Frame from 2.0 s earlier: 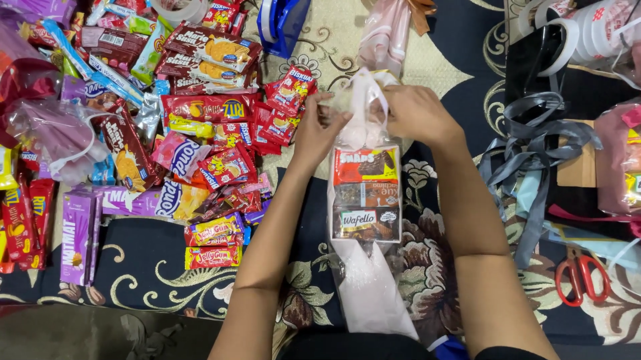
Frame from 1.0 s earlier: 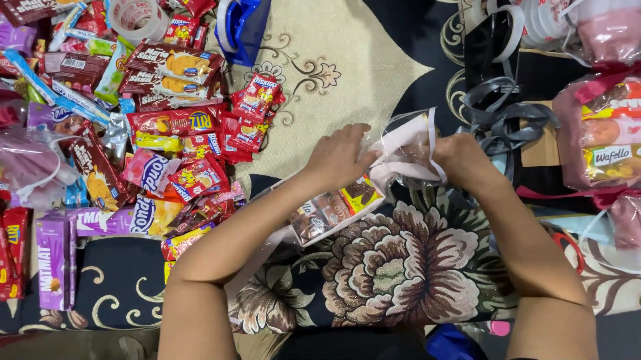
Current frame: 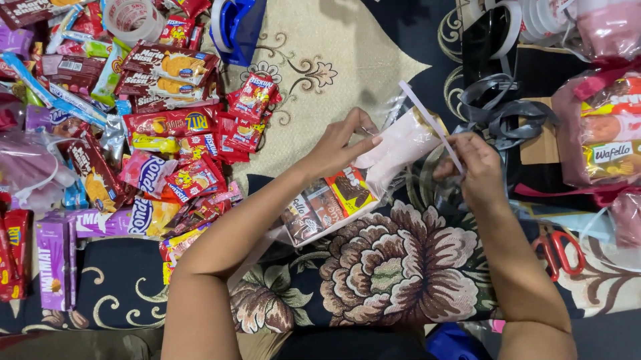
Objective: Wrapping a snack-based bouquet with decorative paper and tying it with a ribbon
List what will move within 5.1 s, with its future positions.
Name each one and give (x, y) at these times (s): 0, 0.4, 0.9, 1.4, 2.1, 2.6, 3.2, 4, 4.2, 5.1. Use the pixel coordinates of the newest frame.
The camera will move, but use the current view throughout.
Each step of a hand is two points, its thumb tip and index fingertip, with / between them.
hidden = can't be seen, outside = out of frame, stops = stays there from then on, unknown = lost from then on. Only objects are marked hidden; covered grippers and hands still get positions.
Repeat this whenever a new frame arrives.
left hand: (378, 139)/(368, 131) (373, 130)/(368, 130) (368, 129)/(364, 131) (371, 133)/(369, 125) (384, 197)/(385, 152) (390, 198)/(386, 148) (387, 200)/(381, 158) (386, 187)/(378, 162) (380, 185)/(378, 166) (373, 180)/(371, 172)
right hand: (464, 138)/(450, 138) (401, 168)/(407, 159) (395, 182)/(413, 184) (392, 175)/(394, 164) (393, 176)/(395, 165) (393, 176)/(395, 174) (414, 168)/(388, 163) (381, 175)/(391, 167) (379, 174)/(388, 170) (401, 173)/(406, 154)

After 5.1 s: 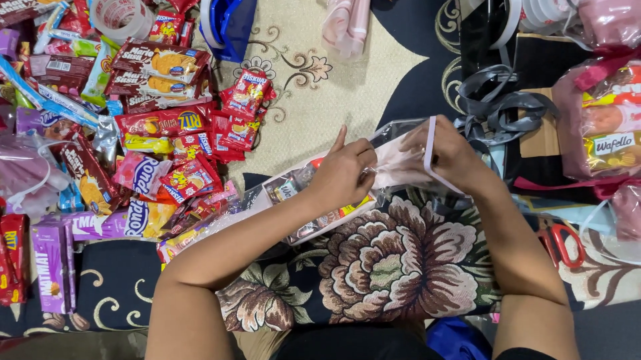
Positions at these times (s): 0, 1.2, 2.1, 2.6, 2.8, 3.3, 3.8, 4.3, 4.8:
snack bouquet in pink paper and clear wrap: (325, 202) (327, 201) (325, 202) (321, 203) (316, 197) (307, 191) (317, 184) (324, 187) (328, 181)
gray satin ribbon: (493, 120) (493, 120) (493, 120) (478, 154) (484, 139) stops
left hand: (372, 177)/(369, 168) (373, 174)/(372, 166) (370, 172)/(370, 163) (355, 159)/(355, 156) (350, 142)/(348, 139) (335, 125)/(328, 124) (312, 113)/(314, 114) (297, 132)/(294, 122) (309, 124)/(304, 124)
right hand: (400, 169)/(405, 149) (429, 168)/(433, 144) (421, 143)/(427, 145) (478, 143)/(477, 157) (415, 183)/(416, 189) (342, 131)/(347, 146) (332, 117)/(339, 129) (330, 124)/(326, 129) (319, 127)/(321, 124)

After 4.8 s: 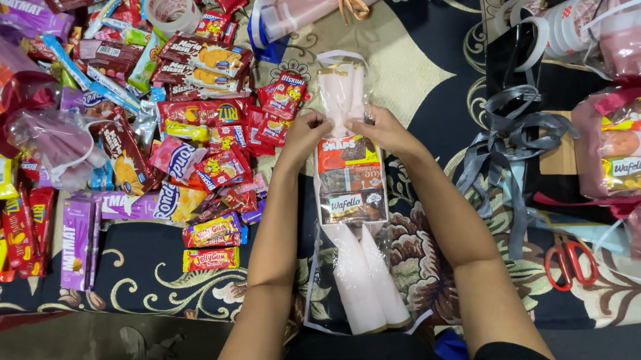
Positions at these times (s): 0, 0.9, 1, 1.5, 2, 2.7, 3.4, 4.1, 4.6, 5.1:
snack bouquet in pink paper and clear wrap: (351, 181) (351, 179) (352, 180) (356, 189) (356, 189) stops
gray satin ribbon: (503, 152) (503, 152) (503, 152) (503, 152) (503, 152) (503, 152) (503, 152) (503, 152) (488, 149) (481, 132)
left hand: (337, 126)/(331, 126) (337, 129)/(333, 123) (334, 124)/(333, 118) (335, 135)/(336, 122) (347, 136)/(340, 128) (343, 138)/(346, 112) (342, 143)/(353, 115) stops
right hand: (349, 128)/(350, 126) (359, 131)/(351, 131) (357, 130)/(350, 131) (374, 128)/(370, 133) (361, 136)/(359, 127) (353, 135)/(370, 69) (383, 123)/(388, 57) (358, 82)/(363, 81) (476, 130)/(484, 129) (489, 121)/(490, 111)

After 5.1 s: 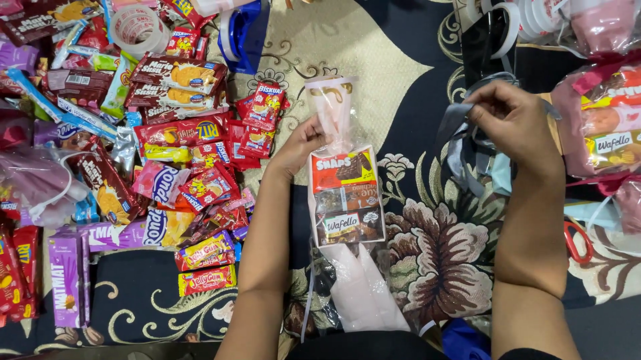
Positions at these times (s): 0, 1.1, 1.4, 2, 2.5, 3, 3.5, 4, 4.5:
gray satin ribbon: (463, 125) (297, 132) (336, 135) (336, 142) (332, 140) (334, 138) (345, 136) (307, 134) (304, 135)
left hand: (328, 144)/(334, 122) (327, 140)/(326, 123) (329, 141)/(328, 125) (331, 142)/(329, 125) (330, 138)/(322, 132) (317, 126)/(326, 127) (325, 129)/(328, 130) (324, 128)/(327, 130) (331, 130)/(329, 130)
right hand: (469, 113)/(469, 104) (346, 141)/(350, 131) (403, 125)/(410, 120) (329, 146)/(331, 137) (337, 138)/(340, 138) (344, 138)/(345, 139) (370, 135)/(372, 129) (365, 126)/(368, 130) (351, 135)/(351, 126)

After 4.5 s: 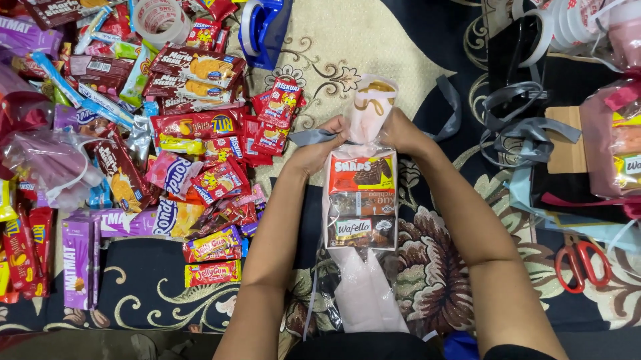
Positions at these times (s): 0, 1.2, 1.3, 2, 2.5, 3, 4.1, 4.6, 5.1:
snack bouquet in pink paper and clear wrap: (362, 200) (371, 207) (372, 206) (374, 209) (370, 208) (364, 199) (367, 205) (376, 194) (379, 184)
gray satin ribbon: (322, 136) (328, 135) (328, 137) (365, 149) (367, 159) (376, 152) (325, 129) (338, 131) (330, 127)
left hand: (349, 132)/(348, 133) (360, 145)/(353, 126) (362, 145)/(355, 126) (356, 150)/(360, 141) (351, 136)/(352, 132) (339, 126)/(341, 122) (357, 134)/(354, 124) (344, 126)/(338, 118) (322, 119)/(313, 112)
right hand: (368, 138)/(369, 129) (401, 80)/(398, 72) (390, 73)/(381, 67) (414, 180)/(400, 178) (424, 206)/(418, 217) (459, 177)/(451, 176) (411, 97)/(369, 73) (378, 104)/(382, 90) (390, 89)/(409, 71)

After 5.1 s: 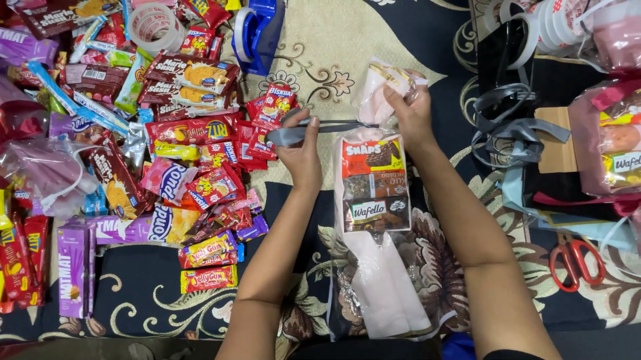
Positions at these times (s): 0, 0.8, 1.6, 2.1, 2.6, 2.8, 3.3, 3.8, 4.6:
gray satin ribbon: (325, 127) (336, 141) (356, 134) (361, 128) (372, 131) (371, 130) (369, 124) (364, 119) (364, 118)
left hand: (318, 118)/(309, 112) (388, 125)/(377, 91) (370, 156)/(351, 97) (373, 216)/(382, 196) (336, 110)/(345, 81) (356, 115)/(367, 103) (351, 103)/(362, 133) (308, 101)/(309, 115) (240, 93)/(221, 101)
right hand: (385, 90)/(403, 72) (387, 88)/(411, 66) (397, 108)/(398, 103) (410, 87)/(412, 93) (381, 133)/(372, 137) (387, 134)/(376, 132) (380, 126)/(361, 129) (410, 135)/(408, 134) (453, 128)/(456, 87)

